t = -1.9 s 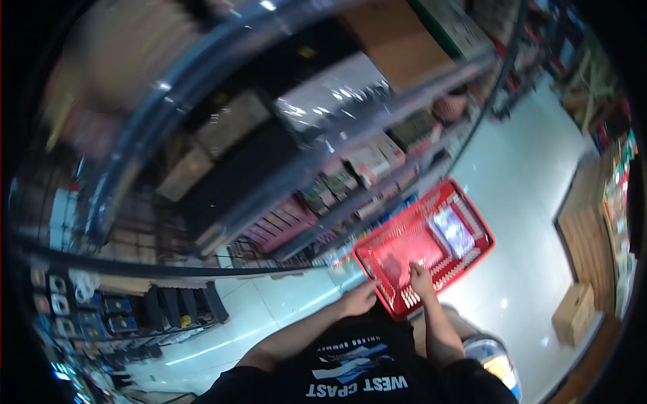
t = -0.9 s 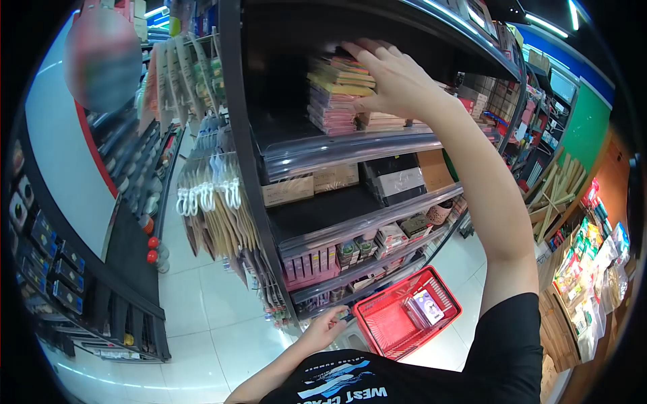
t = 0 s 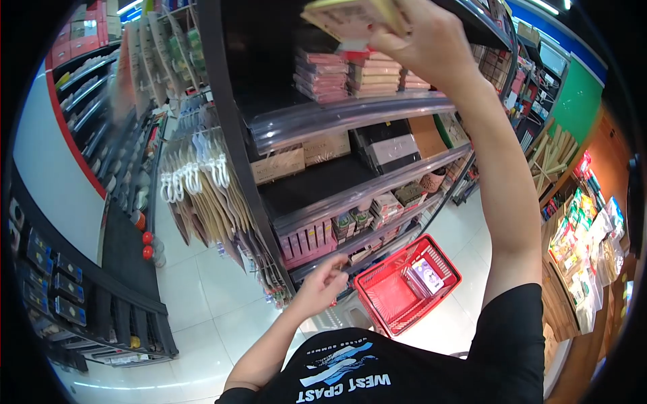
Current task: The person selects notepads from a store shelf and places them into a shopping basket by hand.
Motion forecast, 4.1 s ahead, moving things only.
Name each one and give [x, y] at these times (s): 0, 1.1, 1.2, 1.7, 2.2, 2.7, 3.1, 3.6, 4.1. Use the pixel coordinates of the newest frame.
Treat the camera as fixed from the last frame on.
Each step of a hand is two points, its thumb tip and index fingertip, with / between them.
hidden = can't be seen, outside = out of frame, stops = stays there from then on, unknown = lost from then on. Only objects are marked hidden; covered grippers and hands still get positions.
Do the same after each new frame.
bunch of yellow notepads with barcode backs: [354, 18] [388, 295] [392, 294] [410, 290] [402, 300] [408, 289] [409, 295] stops
left hand: [345, 281]/[345, 261] [391, 291]/[388, 286] [394, 291]/[391, 286] [394, 287]/[379, 278] [372, 304]/[361, 296] [371, 309]/[361, 299] [369, 313]/[361, 299] [382, 300]/[377, 287] [364, 301]/[357, 285]
right hand: [377, 23]/outside [399, 294]/[394, 290] [400, 294]/[395, 291] [415, 289]/[416, 289] [403, 299]/[410, 307] [412, 293]/[423, 296] [405, 299]/[407, 300] [432, 234]/[430, 231] [402, 82]/[396, 58]

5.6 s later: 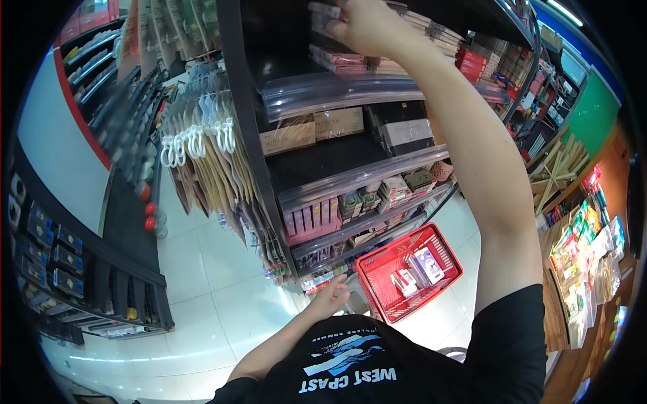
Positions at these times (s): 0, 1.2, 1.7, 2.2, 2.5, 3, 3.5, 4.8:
bunch of small pink notepads: [329, 20] [409, 269] [400, 271] [398, 266] stops
bunch of small pink notepads: [339, 61] [339, 61] [339, 61] [339, 61] [339, 61] [339, 61] [339, 61] [424, 240]
left hand: [348, 296]/[344, 276] [357, 295]/[351, 283] [355, 302]/[348, 293] [358, 303]/[352, 292] [357, 304]/[350, 293] [364, 297]/[360, 283] [353, 295]/[355, 279] [341, 294]/[339, 281]
right hand: [333, 20]/[341, 4] [408, 275]/[411, 264] [397, 276]/[400, 266] [395, 275]/[397, 266] [399, 276]/[401, 265] [414, 260]/[414, 257] [451, 106]/[446, 90] [426, 251]/[431, 235]

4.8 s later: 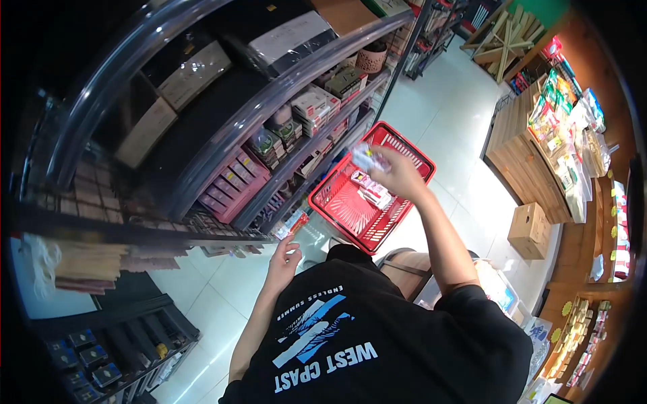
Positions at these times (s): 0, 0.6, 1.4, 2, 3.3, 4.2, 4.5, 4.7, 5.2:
bunch of small pink notepads: [368, 160] [364, 177] stops
bunch of pastel spiral notebooks: hidden hidden hidden hidden hidden hidden hidden [342, 14] [371, 200]
left hand: [299, 253]/[292, 237] [312, 254]/[304, 244] [317, 250]/[316, 237] [306, 237]/[307, 233] [288, 254]/[289, 248] [289, 254]/[290, 247] [299, 248]/[299, 242] [304, 248]/[306, 243] [314, 250]/[314, 247]
right hand: [374, 173]/[374, 149] [367, 189]/[368, 175] [366, 179]/[367, 171] [362, 40]/[354, 32] unknown

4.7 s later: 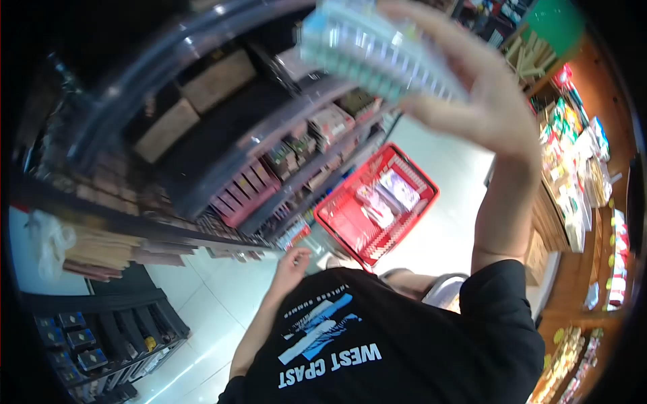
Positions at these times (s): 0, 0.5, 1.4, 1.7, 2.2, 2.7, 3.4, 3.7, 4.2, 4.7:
bunch of pastel spiral notebooks: [376, 53] [375, 218] [362, 220] [362, 220] [367, 226] [367, 225] [363, 231] stops
left hand: [307, 259]/[309, 254] [316, 262]/[316, 259] [314, 275]/[313, 274] [316, 275]/[315, 274] [320, 275]/[319, 273] [318, 276]/[317, 274] [317, 281]/[317, 280] [318, 282]/[316, 280] [317, 279]/[316, 278] [318, 253]/[320, 250]
right hand: [418, 102]/[395, 29] [379, 230]/[381, 213] [363, 236]/[364, 216] [365, 237]/[364, 218] [353, 232]/[375, 229] [356, 231]/[373, 227] [358, 235]/[353, 222] [356, 233]/[352, 228] [350, 227]/[351, 212] [401, 78]/[393, 69]

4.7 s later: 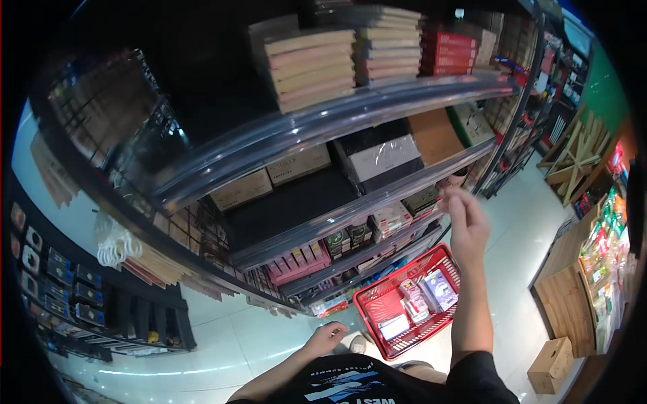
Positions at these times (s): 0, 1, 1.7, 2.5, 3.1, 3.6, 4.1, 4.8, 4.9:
pair of blue and yellow notebooks: [308, 50] [308, 50] [305, 52] [304, 42] [287, 49] [351, 190] [374, 321] [396, 323] [395, 323]
left hand: [344, 332]/[346, 330] [312, 338]/[315, 334] stops
right hand: [451, 201]/[447, 190] [228, 58]/[296, 47] [272, 73]/[297, 61] [283, 59]/[320, 18] [255, 62]/[285, 25] [335, 262]/[321, 173] [366, 345]/[385, 304] [392, 330]/[404, 311] [390, 330]/[401, 311]

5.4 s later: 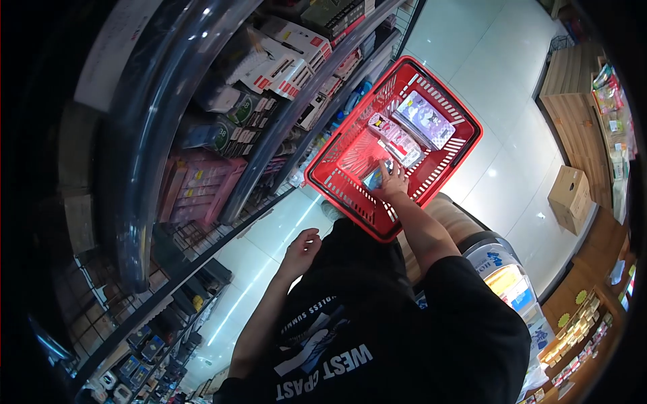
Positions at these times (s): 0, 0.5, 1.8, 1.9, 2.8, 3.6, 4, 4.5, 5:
pair of blue notebooks: hidden hidden hidden hidden [352, 207] [380, 178] [382, 187] stops
left hand: [319, 243]/[317, 233] [316, 245]/[316, 231] [286, 259]/[288, 245] [278, 264]/[283, 248] [341, 213]/[338, 194] [317, 237]/[318, 230] [318, 237]/[320, 225] [299, 252]/[302, 238] [284, 260]/[287, 244]
right hand: [374, 195]/[381, 162] [377, 96]/[373, 68] unknown

